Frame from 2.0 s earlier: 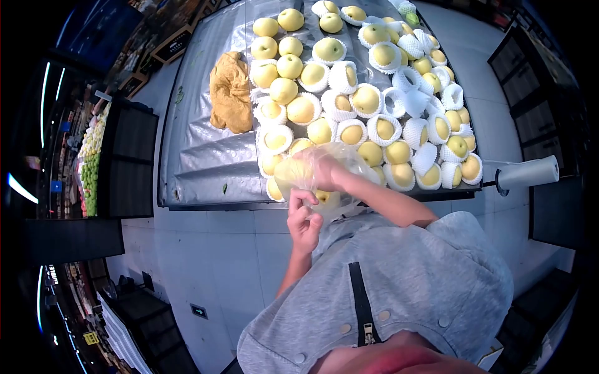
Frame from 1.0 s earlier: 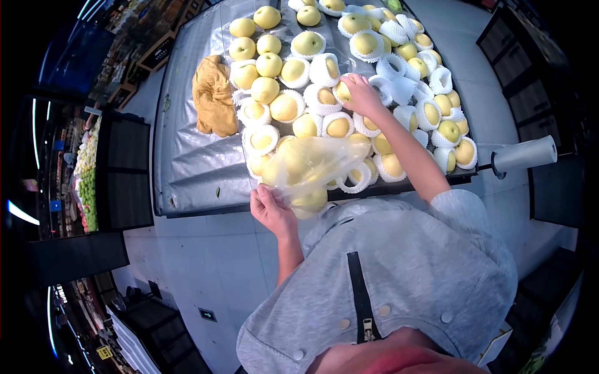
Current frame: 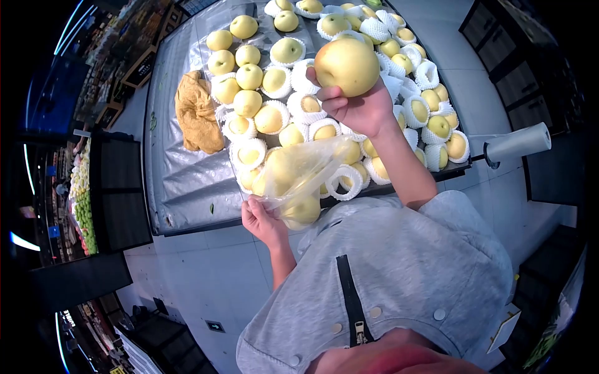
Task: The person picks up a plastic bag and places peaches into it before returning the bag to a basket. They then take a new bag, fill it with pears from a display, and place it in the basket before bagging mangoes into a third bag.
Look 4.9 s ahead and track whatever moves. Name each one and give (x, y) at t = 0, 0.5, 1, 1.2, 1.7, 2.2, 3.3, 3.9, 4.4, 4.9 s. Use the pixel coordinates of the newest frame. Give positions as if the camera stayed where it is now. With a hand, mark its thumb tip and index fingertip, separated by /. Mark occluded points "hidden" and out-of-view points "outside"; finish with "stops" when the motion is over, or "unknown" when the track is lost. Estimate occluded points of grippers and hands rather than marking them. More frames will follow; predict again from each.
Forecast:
clear plastic bag of pears: (298, 178) (295, 182) (297, 184) (298, 184) (298, 182) (298, 173) (305, 174) (307, 184) (311, 186) (296, 195)
yellow pear with orange blush: (346, 67) (359, 69) (372, 75) (361, 81) (330, 96) stops
pale yellow pear: (334, 24) (334, 24) (334, 24) (334, 24) (334, 24) (334, 24) (329, 25) (363, 29) (358, 91) (317, 189)
left hand: (249, 200)/(261, 212) (251, 202)/(263, 214) (250, 208)/(262, 218) (251, 207)/(262, 220) (249, 207)/(261, 219) (254, 200)/(266, 213) (268, 204)/(280, 215) (285, 211)/(294, 223) (294, 207)/(300, 216) (300, 222)/(301, 223)
right hand: (365, 56)/(322, 55) (337, 78)/(388, 74) (345, 105)/(406, 61) (334, 106)/(376, 73) (326, 107)/(330, 83) (338, 84)/(342, 78) (327, 34)/(332, 12) (393, 29)/(345, 19) (344, 104)/(376, 100) (317, 197)/(310, 171)

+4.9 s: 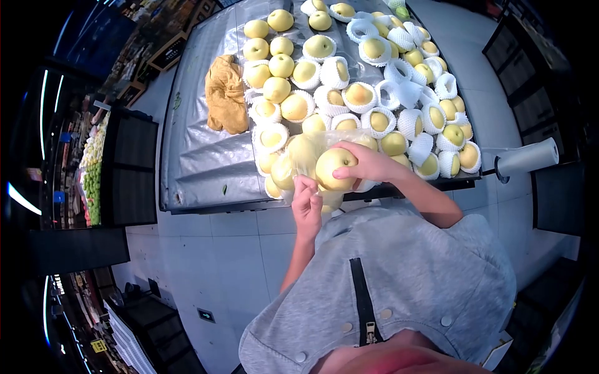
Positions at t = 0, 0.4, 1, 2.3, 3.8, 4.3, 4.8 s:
clear plastic bag of pears: (316, 170) (296, 170) (298, 172) (267, 194) (278, 205) (303, 202) (312, 208)
pale yellow pear: (336, 169) (301, 174) hidden hidden hidden hidden hidden
left hand: (318, 195)/(317, 200) (302, 213)/(301, 213) (262, 191)/(276, 195) (252, 154)/(256, 154) (240, 157)/(262, 160) (249, 151)/(285, 127) (331, 168)/(321, 183)
right hand: (337, 175)/(331, 153) (302, 188)/(308, 159) (336, 150)/(350, 135) (235, 138)/(245, 157) (258, 178)/(268, 172) (276, 163)/(281, 158) (299, 202)/(297, 170)

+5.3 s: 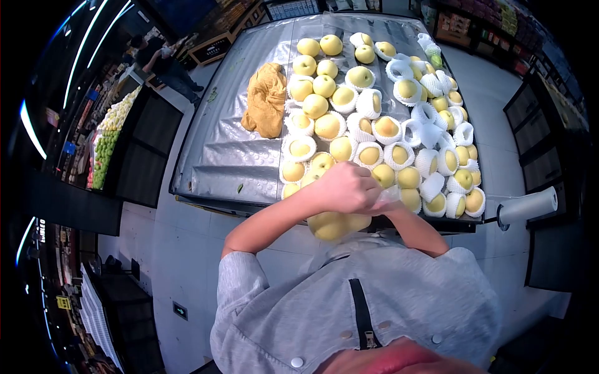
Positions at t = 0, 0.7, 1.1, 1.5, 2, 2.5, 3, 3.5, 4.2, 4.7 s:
clear plastic bag of pears: (342, 215) (369, 208) (366, 208) (342, 188) (286, 203) (279, 243) (330, 218) (338, 239) (331, 310) outside
left hand: (376, 201)/(367, 192) (272, 190)/(288, 181) (346, 189)/(351, 174) (292, 216)/(318, 188) (261, 243)/(281, 224) (308, 250)/(319, 240) (285, 214)/(309, 197) (336, 236)/(350, 223) (319, 294)/(324, 276) outside/(329, 373)
right hand: (345, 204)/(341, 190) (356, 183)/(368, 183) (366, 180)/(376, 177) (333, 140)/(349, 142) (279, 156)/(276, 150) (248, 210)/(267, 199) (304, 187)/(307, 184) (325, 218)/(326, 214) (305, 329)/(321, 319) outside

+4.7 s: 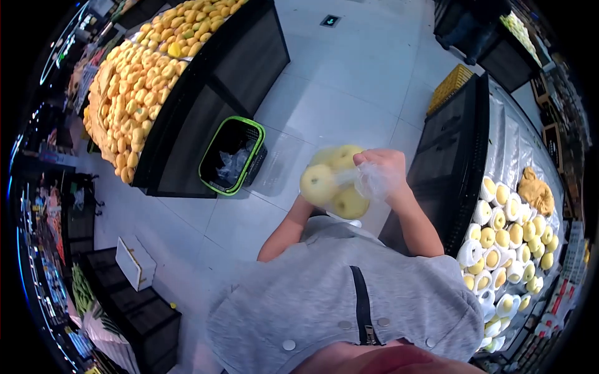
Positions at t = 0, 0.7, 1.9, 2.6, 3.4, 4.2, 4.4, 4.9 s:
clear plastic bag of pears: (341, 181) (229, 136) (236, 142) (246, 149) stops
empty clear plastic bag: (234, 165) (234, 165) (234, 165) (234, 165) (233, 169) (248, 171) (246, 171) (239, 170)
left hand: (330, 172)/(341, 161) (251, 165)/(262, 168) (264, 173)/(258, 178) (256, 176)/(252, 178) (250, 184)/(245, 186) stops
right hand: (356, 158)/(364, 167) (221, 122)/(227, 128) (235, 138)/(236, 137) (245, 144)/(248, 144) (239, 168)/(246, 166) (263, 172)/(262, 170) (259, 171)/(258, 167) (251, 167)/(254, 167)

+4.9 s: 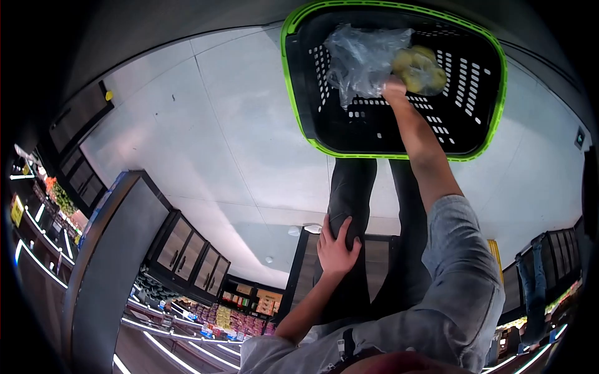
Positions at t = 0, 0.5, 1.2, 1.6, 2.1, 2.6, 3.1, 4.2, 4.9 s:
empty clear plastic bag: (365, 62) (409, 108) hidden hidden hidden hidden hidden hidden hidden
left hand: (357, 239)/(349, 218) (366, 246)/(359, 226) unknown
right hand: (382, 80)/(385, 81) (426, 141)/(427, 141) unknown

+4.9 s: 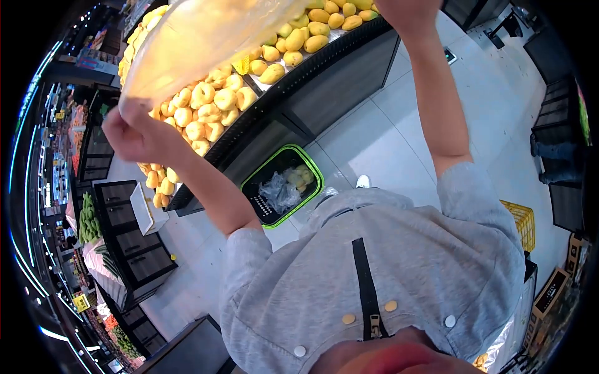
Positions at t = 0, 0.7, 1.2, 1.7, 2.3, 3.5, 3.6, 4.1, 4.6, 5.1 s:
empty clear plastic bag: (211, 39) (343, 140) (348, 103) (278, 78) (284, 39) outside (302, 5) outside outside outside
left hand: (123, 100)/(134, 106) (327, 137)/(322, 144) (317, 107)/(315, 116) (291, 48)/(288, 56) (263, 30)/(266, 37) outside outside outside outside outside
right hand: outside (358, 120)/(363, 120) (370, 86)/(372, 87) (325, 62)/(327, 59) (361, 7)/outside (314, 5)/(312, 12) (283, 28)/(281, 34) outside outside outside

